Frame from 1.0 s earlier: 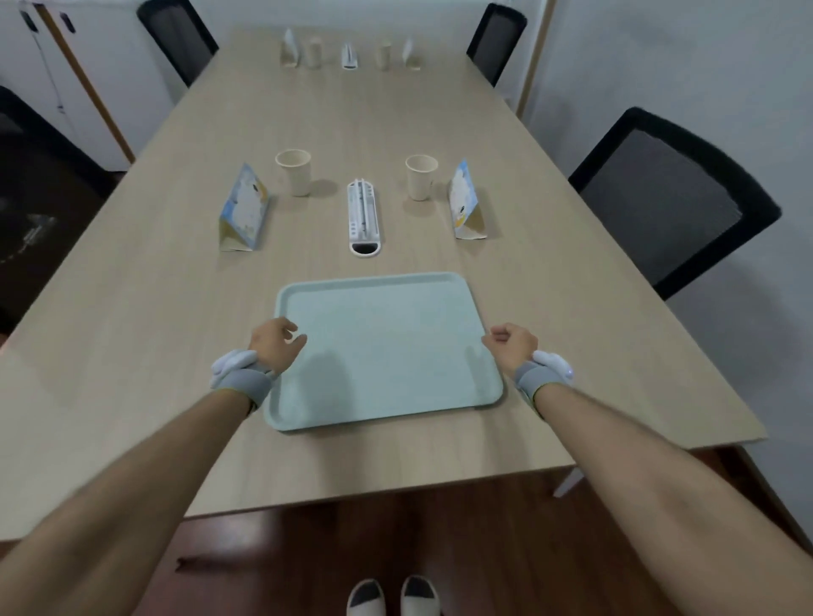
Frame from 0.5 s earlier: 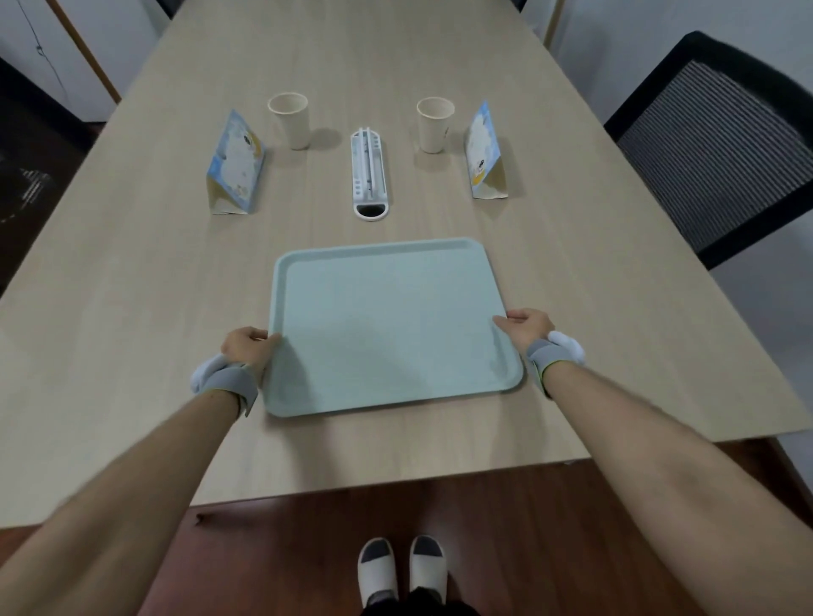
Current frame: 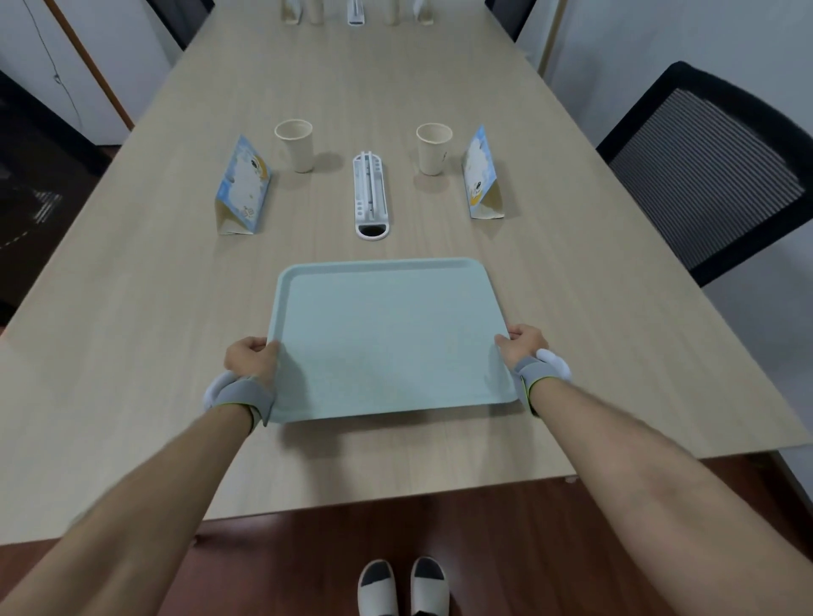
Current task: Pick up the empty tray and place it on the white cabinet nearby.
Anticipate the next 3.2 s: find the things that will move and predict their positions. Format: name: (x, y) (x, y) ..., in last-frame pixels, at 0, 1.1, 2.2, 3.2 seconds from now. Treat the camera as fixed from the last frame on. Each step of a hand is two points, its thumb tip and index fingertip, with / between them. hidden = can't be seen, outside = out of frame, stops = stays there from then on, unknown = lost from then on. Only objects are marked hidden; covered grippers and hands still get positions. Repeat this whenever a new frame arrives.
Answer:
pale green plastic tray: (389, 337) outside hidden hidden
left hand: (273, 345)/(274, 345) (659, 304)/(661, 306) unknown
right hand: (500, 336)/(503, 334) outside unknown

